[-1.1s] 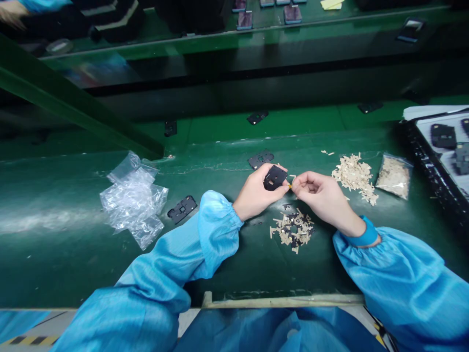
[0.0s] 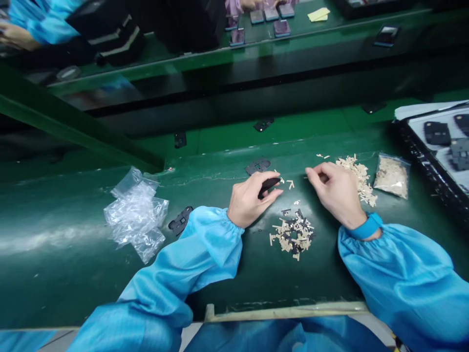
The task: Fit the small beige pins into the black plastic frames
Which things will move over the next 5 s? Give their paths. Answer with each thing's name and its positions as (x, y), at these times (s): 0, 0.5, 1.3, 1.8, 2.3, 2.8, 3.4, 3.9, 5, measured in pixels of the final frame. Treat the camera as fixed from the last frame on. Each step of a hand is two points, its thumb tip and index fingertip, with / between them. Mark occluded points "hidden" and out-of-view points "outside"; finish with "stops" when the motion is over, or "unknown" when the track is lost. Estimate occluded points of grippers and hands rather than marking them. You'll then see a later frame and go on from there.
left hand: (280, 192)/(277, 176) (286, 203)/(275, 179) (278, 183)/(276, 182) (279, 183)/(279, 182) (279, 184)/(279, 182) (280, 185)/(280, 181) (281, 184)/(281, 179) (281, 185)/(281, 180) (278, 181)/(277, 181)
right hand: (311, 172)/(312, 179) (288, 202)/(293, 211) (289, 197)/(294, 197) (289, 198)/(293, 198) (289, 198)/(294, 197) (287, 195)/(294, 198) stops

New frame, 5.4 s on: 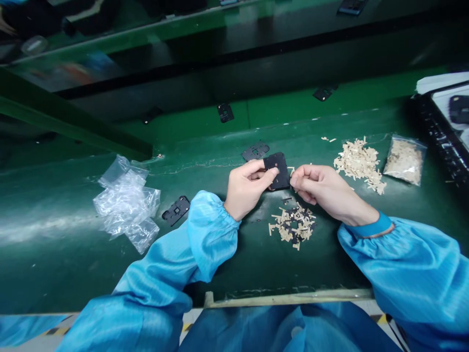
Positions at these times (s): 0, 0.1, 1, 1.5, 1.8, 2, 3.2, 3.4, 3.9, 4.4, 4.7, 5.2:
black plastic frame: (276, 171) (276, 171) (278, 172) (277, 173) (277, 171) (276, 171) (307, 146) (304, 149) (280, 181) (275, 182) stops
black plastic frame: (226, 112) (226, 112) (226, 112) (226, 112) (226, 112) (226, 112) (228, 118) (229, 119) (218, 177) stops
left hand: (281, 171)/(278, 170) (281, 169)/(278, 168) (279, 171)/(280, 170) (280, 172)/(280, 171) (279, 170)/(278, 169) (278, 170)/(278, 169) (263, 107)/(261, 105) (225, 119)/(232, 115) (293, 181)/(288, 172) (283, 181)/(277, 181) stops
right hand: (290, 182)/(295, 186) (290, 181)/(295, 185) (290, 186)/(298, 190) (290, 188)/(297, 192) (289, 184)/(298, 190) (290, 184)/(297, 190) (313, 152)/(318, 163) (311, 154)/(316, 164) (287, 185)/(296, 186) (289, 175)/(293, 181) stops

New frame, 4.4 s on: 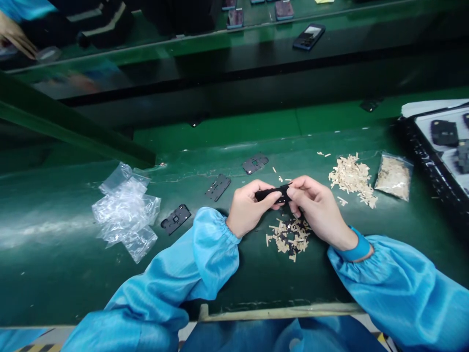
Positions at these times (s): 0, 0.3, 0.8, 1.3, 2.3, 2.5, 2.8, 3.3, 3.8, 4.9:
black plastic frame: (273, 195) (273, 195) (274, 194) (271, 190) (280, 191) (281, 191) (282, 192) (282, 192) (277, 195) (270, 205)
left hand: (281, 193)/(275, 193) (282, 194)/(277, 194) (282, 194)/(277, 194) (277, 194)/(280, 190) (276, 197)/(281, 191) (276, 198)/(281, 192) (277, 199)/(281, 193) (278, 197)/(278, 193) (282, 198)/(279, 193) (291, 200)/(284, 200)
right hand: (287, 188)/(291, 193) (288, 187)/(291, 194) (288, 189)/(291, 195) (293, 186)/(296, 191) (291, 188)/(296, 193) (291, 188)/(296, 193) (291, 188)/(296, 194) (293, 185)/(298, 193) (293, 189)/(295, 197) (297, 205)/(303, 192)

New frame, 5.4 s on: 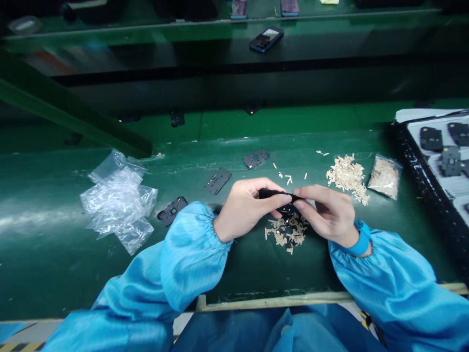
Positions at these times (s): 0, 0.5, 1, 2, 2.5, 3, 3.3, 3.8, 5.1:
black plastic frame: (281, 199) (274, 194) (324, 122) (386, 116) stops
black plastic frame: (177, 118) (177, 118) (177, 118) (264, 185) (257, 192) (256, 191) (257, 190) stops
small beige pin: hidden hidden hidden (283, 206) (283, 194) (280, 190) stops
left hand: (296, 198)/(287, 198) (288, 192)/(280, 191) (242, 146)/(244, 155) (268, 177)/(265, 173) (279, 197)/(275, 183) (278, 188)/(273, 181) (277, 190)/(269, 179) (280, 190)/(271, 181) (278, 190)/(271, 183)
right hand: (298, 204)/(294, 197) (291, 200)/(285, 189) (295, 171)/(290, 170) (287, 204)/(287, 207) (282, 195)/(288, 201) (279, 193)/(284, 196) (280, 192)/(285, 195) stops

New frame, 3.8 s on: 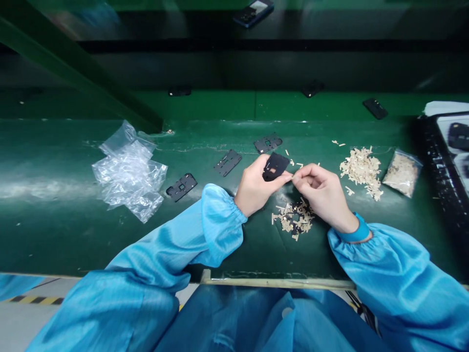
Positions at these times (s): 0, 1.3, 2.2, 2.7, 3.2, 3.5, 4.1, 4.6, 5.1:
small beige pin: (292, 177) (292, 177) (293, 175) (292, 174) (292, 175) (293, 179) (294, 191) (298, 176) (292, 182)
left hand: (291, 177)/(282, 167) (288, 177)/(282, 169) (293, 176)/(288, 165) (290, 175)/(285, 167) (289, 175)/(286, 167) (289, 180)/(283, 159) (291, 193)/(283, 161) (281, 161)/(283, 164) (286, 168)/(282, 164)
right hand: (292, 179)/(297, 183) (294, 180)/(297, 182) (295, 181)/(298, 182) (298, 177)/(299, 175) (304, 174)/(300, 177) (314, 163)/(312, 161) (298, 191)/(298, 196) (298, 181)/(302, 180) (294, 185)/(296, 185)

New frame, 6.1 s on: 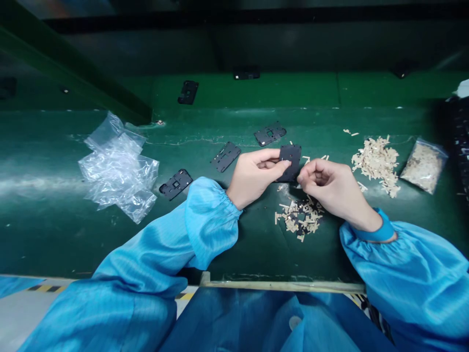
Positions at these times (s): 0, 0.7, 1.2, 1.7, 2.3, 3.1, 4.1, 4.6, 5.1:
left hand: (292, 164)/(291, 155) (294, 164)/(292, 156) (290, 160)/(290, 157) (290, 159)/(288, 154) (294, 161)/(291, 158) (291, 158)/(290, 157) (295, 161)/(293, 163) (287, 156)/(285, 150) (288, 159)/(286, 152)
right hand: (298, 183)/(302, 183) (298, 181)/(302, 181) (300, 172)/(304, 175) (301, 173)/(306, 178) (305, 174)/(309, 180) (304, 172)/(304, 181) (302, 184)/(305, 177) (312, 169)/(310, 170) (292, 184)/(300, 181)

